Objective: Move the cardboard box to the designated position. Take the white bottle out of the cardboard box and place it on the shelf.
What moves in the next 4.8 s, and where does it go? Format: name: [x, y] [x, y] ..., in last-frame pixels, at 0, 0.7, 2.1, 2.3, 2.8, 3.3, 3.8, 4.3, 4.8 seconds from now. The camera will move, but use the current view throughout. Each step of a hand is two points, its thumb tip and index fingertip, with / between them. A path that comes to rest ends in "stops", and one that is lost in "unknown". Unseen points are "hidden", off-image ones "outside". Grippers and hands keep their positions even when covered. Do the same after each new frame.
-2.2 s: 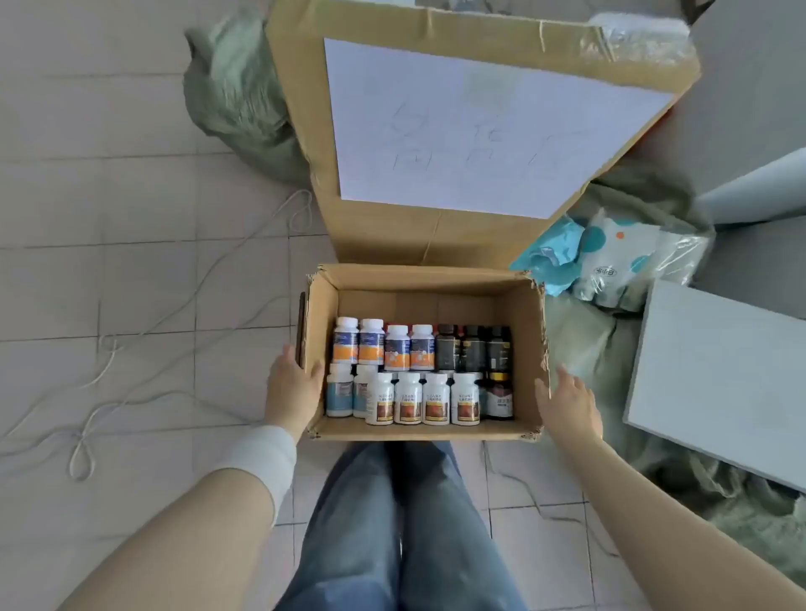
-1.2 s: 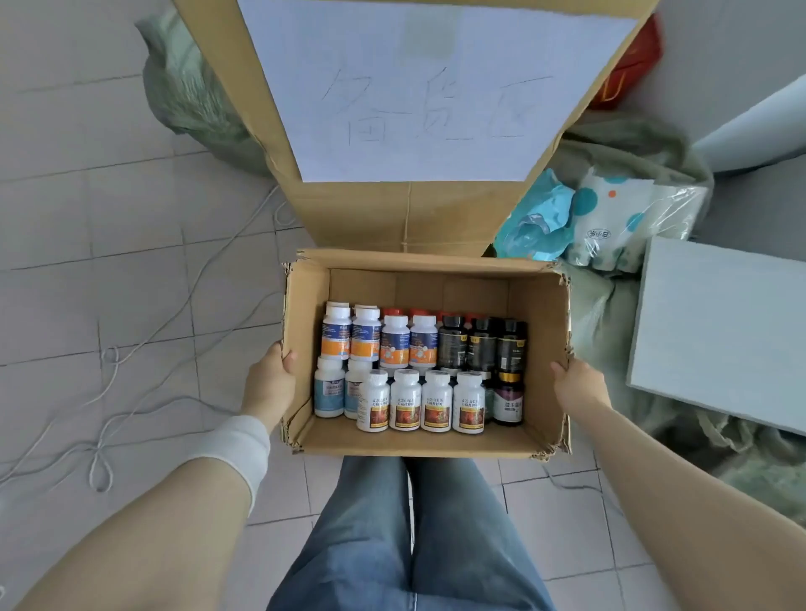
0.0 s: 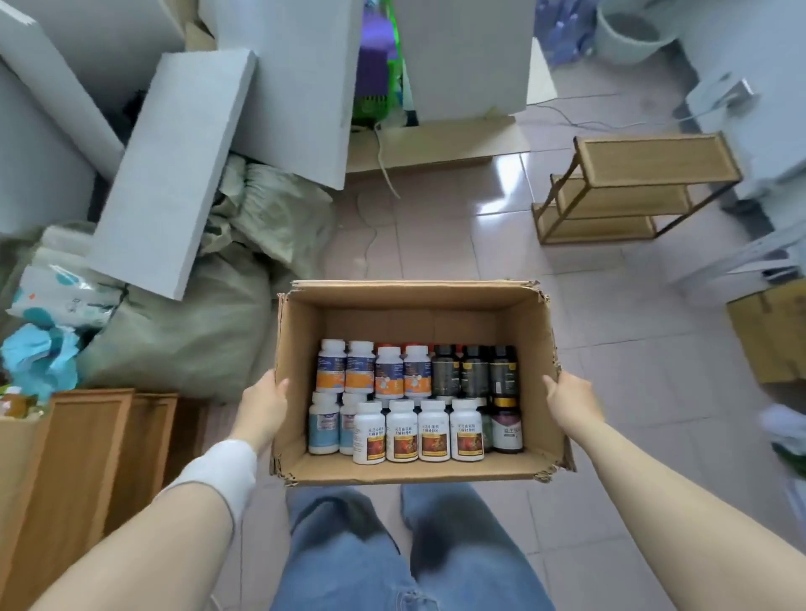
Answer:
open cardboard box: [419, 382] [664, 260] [717, 118] [708, 120] stops
white bottle with brown label: [433, 431] [670, 292] [744, 125] [734, 127] [728, 132] [725, 136] [716, 148] [795, 59] outside
white bottle with brown label: [466, 430] [697, 307] [761, 126] [751, 128] [745, 132] [740, 138] [728, 155] outside outside
white bottle with brown label: [369, 433] [602, 277] [695, 142] [689, 144] stops
white bottle with brown label: [402, 431] [629, 289] [714, 141] [707, 142] stops
orange, blue and white bottle: [389, 373] [628, 246] [691, 121] [684, 123] [679, 127] [678, 124] [678, 124] hidden hidden
orange, blue and white bottle: [417, 372] [655, 255] [709, 118] [702, 119] [697, 123] [697, 121] [697, 121] hidden hidden
orange, blue and white bottle: [330, 367] [588, 216] [661, 113] [655, 116] [651, 121] [651, 120] [651, 120] [651, 120] hidden
orange, blue and white bottle: [360, 368] [605, 232] [671, 120] [665, 122] [660, 127] [660, 126] [660, 126] hidden hidden
black bottle: [445, 372] [699, 252] [743, 96] [734, 99] [730, 103] [757, 82] [757, 82] [757, 82] hidden
black bottle: [474, 372] [727, 262] [761, 95] [750, 97] [746, 101] [770, 80] [770, 80] [770, 80] hidden
left hand: [283, 378]/[278, 374] [562, 200]/[552, 209] [649, 108]/[638, 119] [646, 112]/[636, 123] [644, 113]/[630, 125] [719, 122]/[699, 124] [718, 139]/[696, 144] [788, 58]/[773, 60] outside
right hand: [549, 375]/[555, 384] [799, 301]/[795, 324] [802, 104]/[804, 120] [787, 106]/[790, 120] [777, 109]/[777, 124] [748, 134]/[747, 138] [729, 153]/[732, 159] outside outside

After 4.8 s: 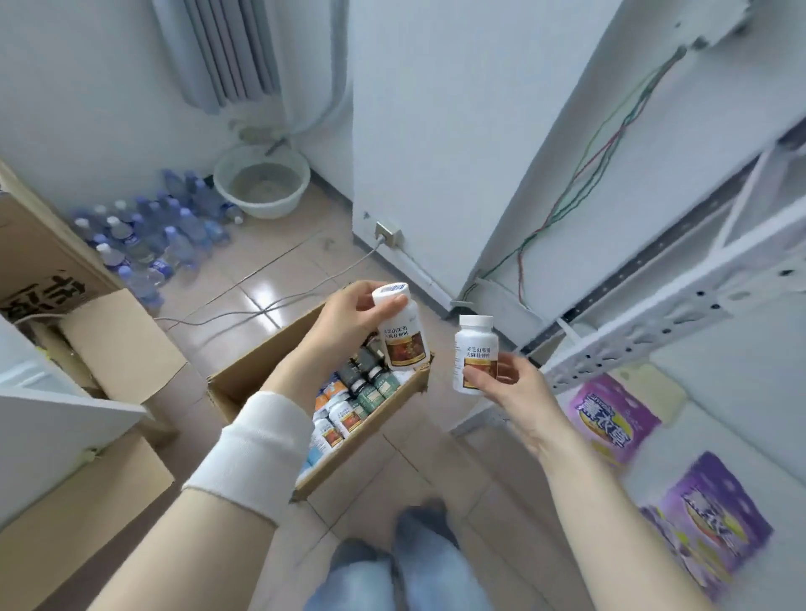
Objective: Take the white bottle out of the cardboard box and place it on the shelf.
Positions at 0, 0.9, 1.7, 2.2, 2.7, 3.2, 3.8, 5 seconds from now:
white bottle with brown label: [401, 328] hidden outside outside outside outside stops
white bottle with brown label: [475, 355] hidden outside outside outside outside stops

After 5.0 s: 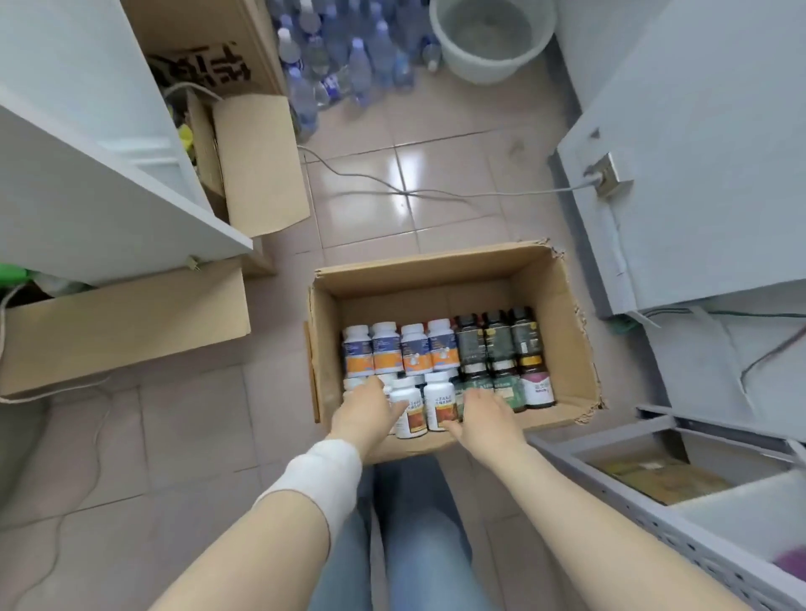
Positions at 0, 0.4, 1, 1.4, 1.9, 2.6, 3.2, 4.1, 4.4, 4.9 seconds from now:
white bottle with brown label: [408, 408] [408, 409] [427, 388] outside hidden hidden hidden hidden hidden hidden
white bottle with brown label: [440, 402] [438, 402] [497, 405] outside hidden hidden hidden hidden hidden hidden
left hand: [405, 399]/[378, 383] [414, 383]/[386, 380] [435, 351]/[425, 344] outside unknown
right hand: [443, 415]/[466, 394] [430, 414]/[453, 398] [484, 427]/[507, 398] outside unknown

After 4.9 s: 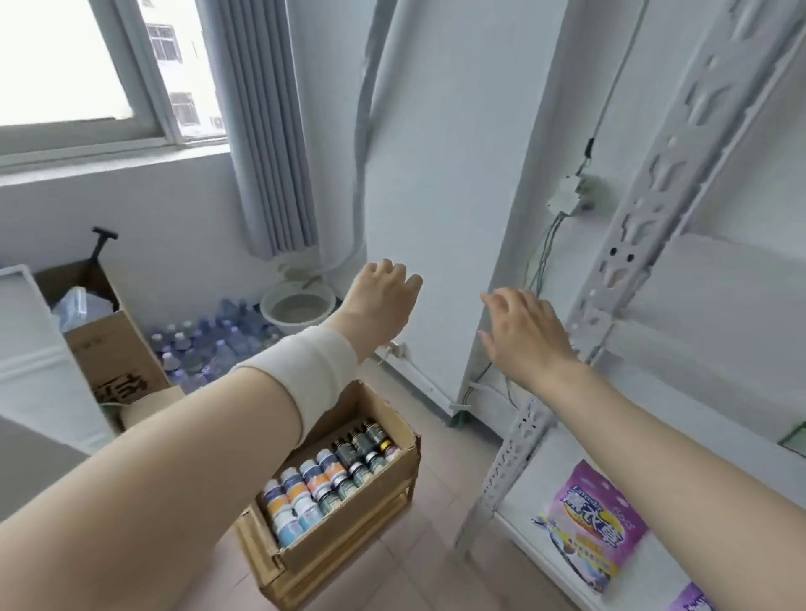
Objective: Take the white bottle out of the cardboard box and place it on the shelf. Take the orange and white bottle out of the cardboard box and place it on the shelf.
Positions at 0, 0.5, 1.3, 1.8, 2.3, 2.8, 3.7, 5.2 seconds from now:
orange, blue and white bottle: hidden hidden [311, 483] [303, 459] [287, 412] [350, 376] outside outside
orange, blue and white bottle: hidden hidden [325, 466] [322, 445] [328, 409] [404, 426] outside outside
left hand: [400, 297]/[408, 279] [274, 430]/[275, 420] [308, 465]/[300, 468] [297, 446]/[293, 442] [275, 397]/[283, 397] [364, 345]/[381, 354] outside outside
right hand: [480, 324]/[486, 289] [342, 432]/[347, 417] [318, 473]/[316, 457] [319, 454]/[313, 434] [318, 402]/[330, 408] [395, 416]/[405, 411] outside outside

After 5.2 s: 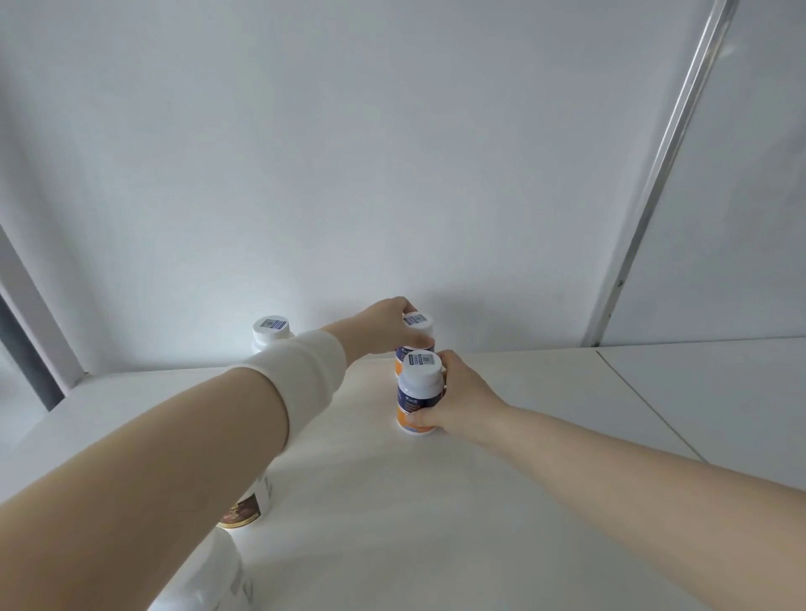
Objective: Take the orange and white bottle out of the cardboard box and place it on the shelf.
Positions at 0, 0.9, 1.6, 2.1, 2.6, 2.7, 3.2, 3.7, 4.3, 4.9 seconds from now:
orange, blue and white bottle: [414, 340] [418, 323] stops
orange, blue and white bottle: [419, 393] hidden hidden hidden hidden hidden hidden hidden hidden [424, 356]
left hand: [431, 344]/[418, 326] outside unknown
right hand: [402, 416]/[419, 367] outside/[206, 459] unknown

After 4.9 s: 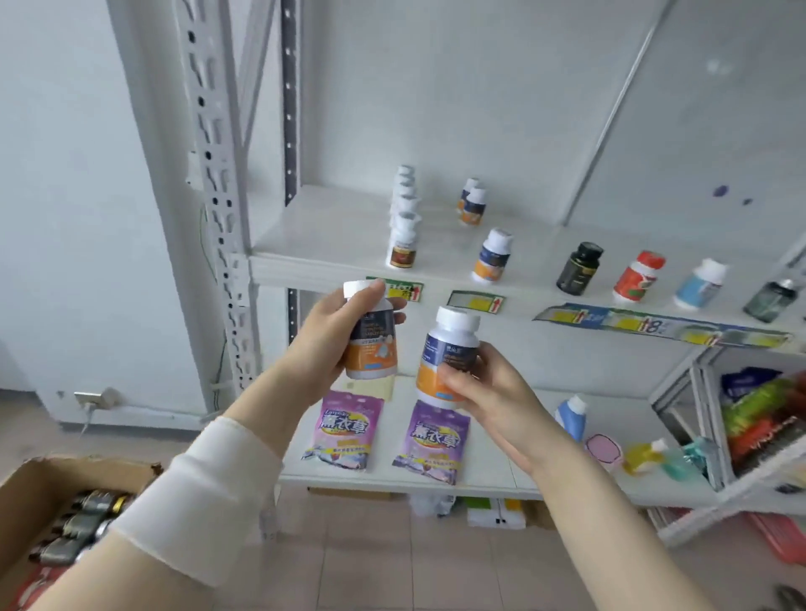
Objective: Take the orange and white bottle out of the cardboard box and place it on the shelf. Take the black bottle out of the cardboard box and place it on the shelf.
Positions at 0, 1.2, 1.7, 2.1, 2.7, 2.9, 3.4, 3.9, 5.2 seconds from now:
orange, blue and white bottle: [369, 330] [485, 205] [483, 214] [487, 212] [487, 212] hidden hidden hidden hidden
orange, blue and white bottle: [447, 357] [501, 217] [492, 229] [495, 228] [495, 228] hidden hidden hidden hidden
black bottle: [68, 541] [68, 541] [68, 541] [68, 541] [68, 541] [68, 541] [68, 541] [68, 541] outside
black bottle: [91, 515] [91, 515] [91, 515] [91, 515] [91, 515] [91, 515] [91, 515] [91, 515] outside
left hand: [382, 288]/[397, 298] [498, 200]/[490, 195] [494, 212]/[486, 204] [498, 191]/[489, 179] [309, 170]/[305, 138] [120, 199]/[105, 162] outside [24, 564]/[6, 588] outside
right hand: [426, 374]/[439, 349] [489, 230]/[501, 214] [480, 245]/[491, 228] [502, 202]/[514, 192] [363, 205]/[354, 173] [201, 228]/[190, 187] outside [62, 512]/[53, 494] outside

